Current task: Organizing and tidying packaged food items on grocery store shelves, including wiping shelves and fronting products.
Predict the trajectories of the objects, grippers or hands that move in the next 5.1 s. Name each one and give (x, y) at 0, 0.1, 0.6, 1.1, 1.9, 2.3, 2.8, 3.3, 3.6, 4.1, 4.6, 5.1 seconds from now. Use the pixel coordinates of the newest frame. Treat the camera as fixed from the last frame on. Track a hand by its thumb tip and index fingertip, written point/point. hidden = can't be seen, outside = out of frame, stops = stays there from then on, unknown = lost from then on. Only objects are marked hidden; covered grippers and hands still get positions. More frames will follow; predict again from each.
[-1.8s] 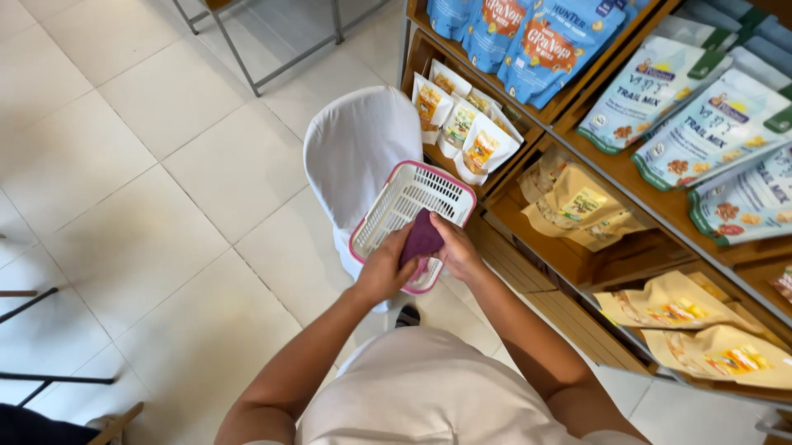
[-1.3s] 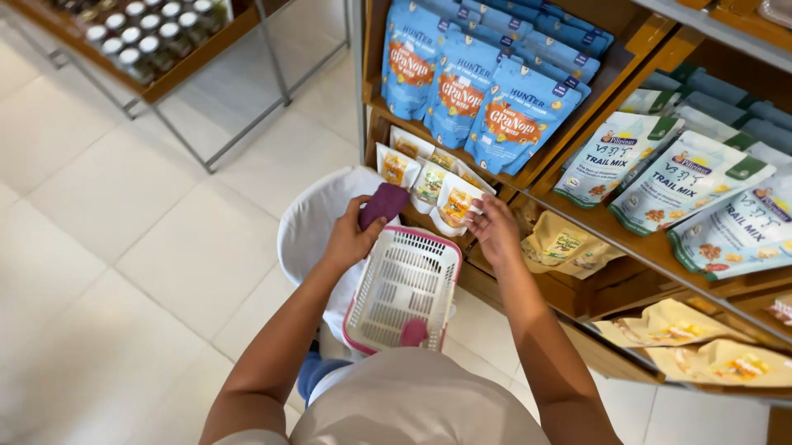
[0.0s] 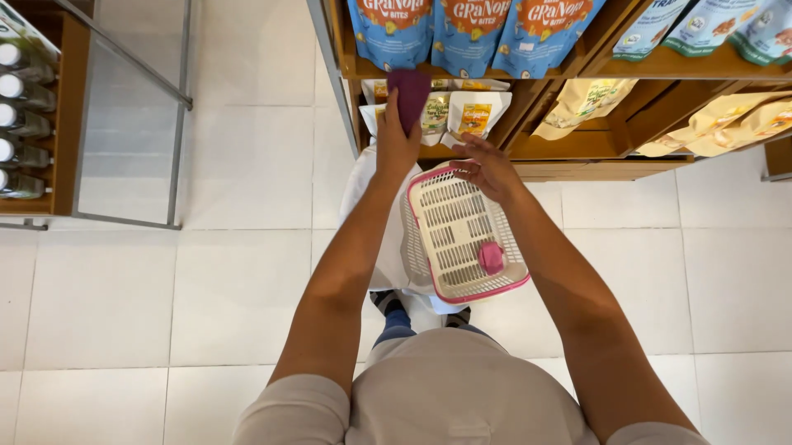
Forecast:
folded purple cloth: (410, 96) (426, 138) (456, 236) stops
left hand: (419, 122)/(392, 88) (433, 158)/(410, 125) (466, 249)/(454, 235) (522, 166)/(519, 159) outside outside outside outside outside outside outside outside
right hand: (469, 145)/(464, 135) (468, 163)/(461, 158) (486, 239)/(481, 231) (556, 175)/(540, 164) outside outside outside unknown

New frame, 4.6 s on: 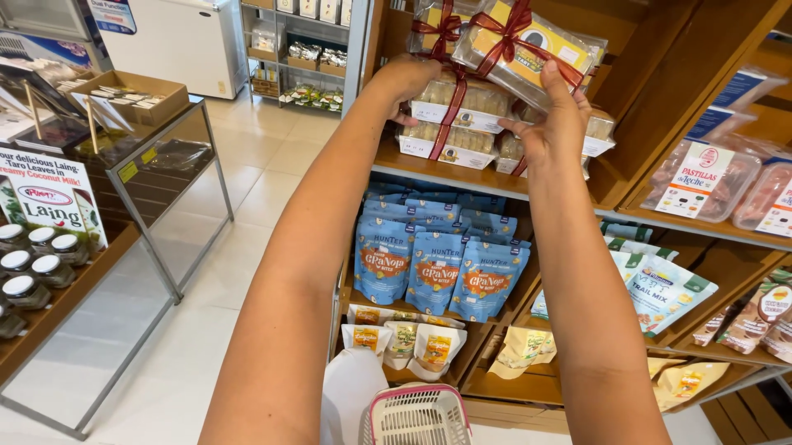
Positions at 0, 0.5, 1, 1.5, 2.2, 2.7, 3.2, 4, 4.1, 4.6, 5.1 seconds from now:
clear tart box with red ribbon: (525, 52) (558, 44) (517, 28) (489, 26) (478, 27) (468, 32) (465, 24) (486, 38) stops
clear tart box with red ribbon: (459, 104) (461, 84) (463, 84) (459, 88) (460, 82) (456, 78) (448, 72) (475, 84) stops
clear tart box with red ribbon: (579, 130) (579, 130) (579, 130) (579, 130) (579, 130) (579, 130) (579, 130) (573, 113) (575, 115) (575, 98) (567, 99)
left hand: (441, 72)/(437, 73) (426, 88)/(436, 42) (417, 80)/(427, 31) (428, 56)/(433, 23) (424, 54)/(426, 16) (420, 51)/(418, 10) (423, 40)/(405, 1) (537, 103)/(531, 107) (539, 99)/(534, 105) (536, 116)/(535, 112) (483, 39)/(482, 28)
right hand: (552, 66)/(568, 78) (594, 52)/(589, 55) (549, 25)/(572, 34) (518, 26)/(544, 34) (505, 44)/(520, 23) (500, 43)/(513, 21) (498, 36)/(507, 15) (610, 96)/(609, 120) (613, 96)/(612, 119) (608, 107)/(632, 88) (589, 112)/(623, 88)

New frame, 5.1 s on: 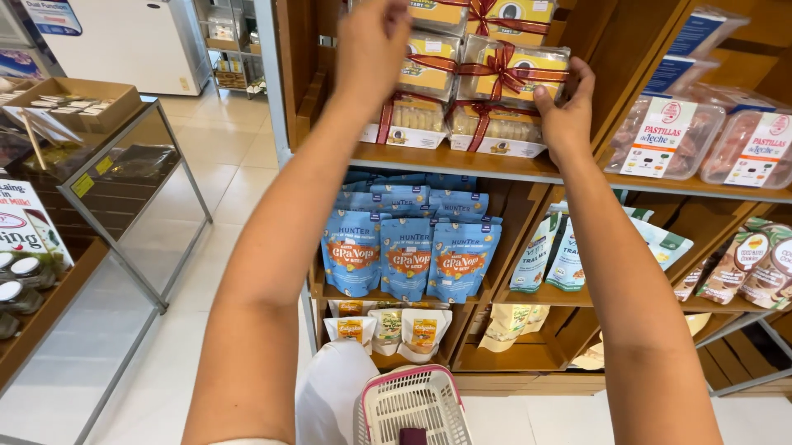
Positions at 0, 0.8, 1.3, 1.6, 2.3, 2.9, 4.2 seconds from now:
clear tart box with red ribbon: (421, 12) (407, 3) outside (470, 11) (477, 31) stops
left hand: (406, 16)/(404, 3) (366, 5)/outside outside (427, 10)/outside (408, 107)/(410, 87) (449, 180)/(450, 160) (363, 93)/(348, 57)
right hand: (538, 86)/(570, 56) (460, 7)/outside outside (517, 29)/(530, 6) (494, 142)/(501, 117) (495, 208)/(495, 186) (442, 118)/(449, 91)

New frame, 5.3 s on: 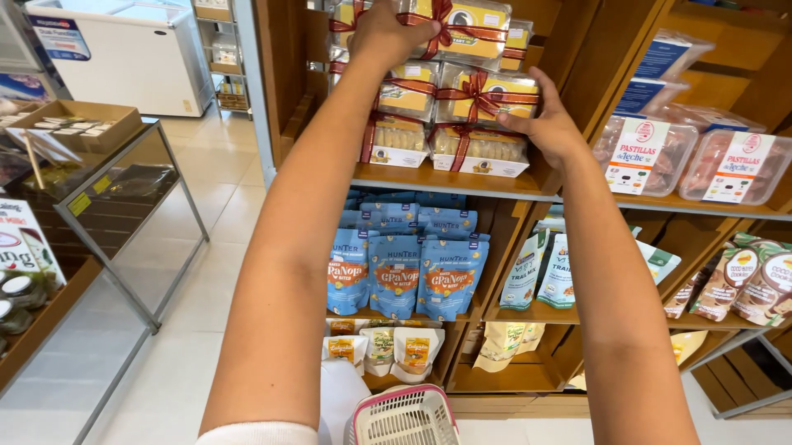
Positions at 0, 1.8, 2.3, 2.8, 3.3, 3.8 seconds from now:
clear tart box with red ribbon: (455, 28) hidden (456, 64) (470, 60) (474, 59) (455, 60)
clear tart box with red ribbon: (486, 98) (475, 121) stops
right hand: (501, 116)/(530, 70) (480, 81)/(498, 54) (498, 49)/(491, 41) (513, 51)/(507, 41) (510, 50)/(507, 43) (489, 43)/(494, 39)

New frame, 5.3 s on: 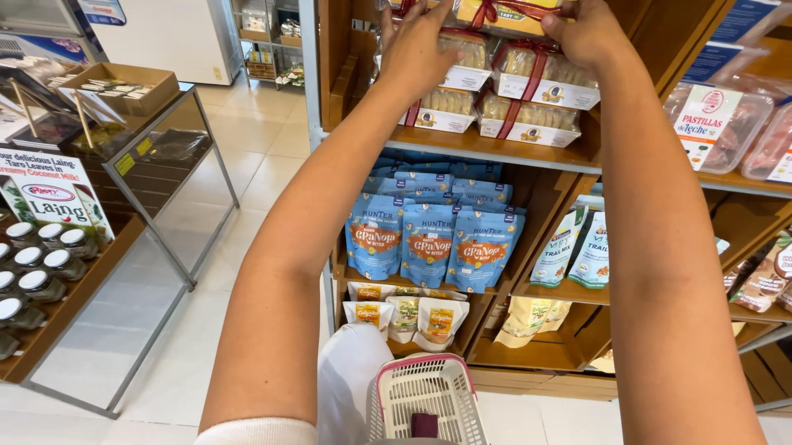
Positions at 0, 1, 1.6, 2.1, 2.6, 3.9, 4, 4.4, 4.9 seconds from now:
left hand: (462, 53)/outside (456, 50)/(441, 24) unknown

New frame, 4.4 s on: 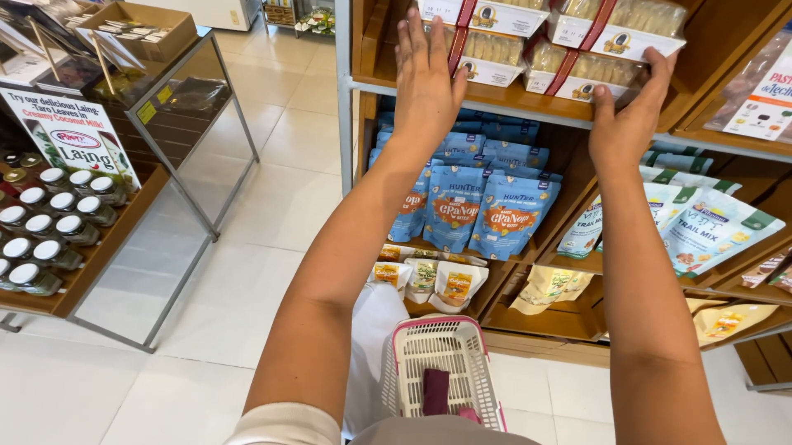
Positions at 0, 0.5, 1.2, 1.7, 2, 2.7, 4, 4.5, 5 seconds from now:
left hand: (463, 68)/(434, 16) (462, 65)/(424, 11) (456, 70)/(424, 8) (458, 74)/(429, 12) (460, 75)/(443, 10) outside outside unknown
right hand: (601, 95)/(649, 58) (598, 93)/(650, 53) (500, 78)/(523, 35) (504, 74)/(520, 37) (567, 79)/(574, 55) outside outside outside (583, 93)/(604, 80)

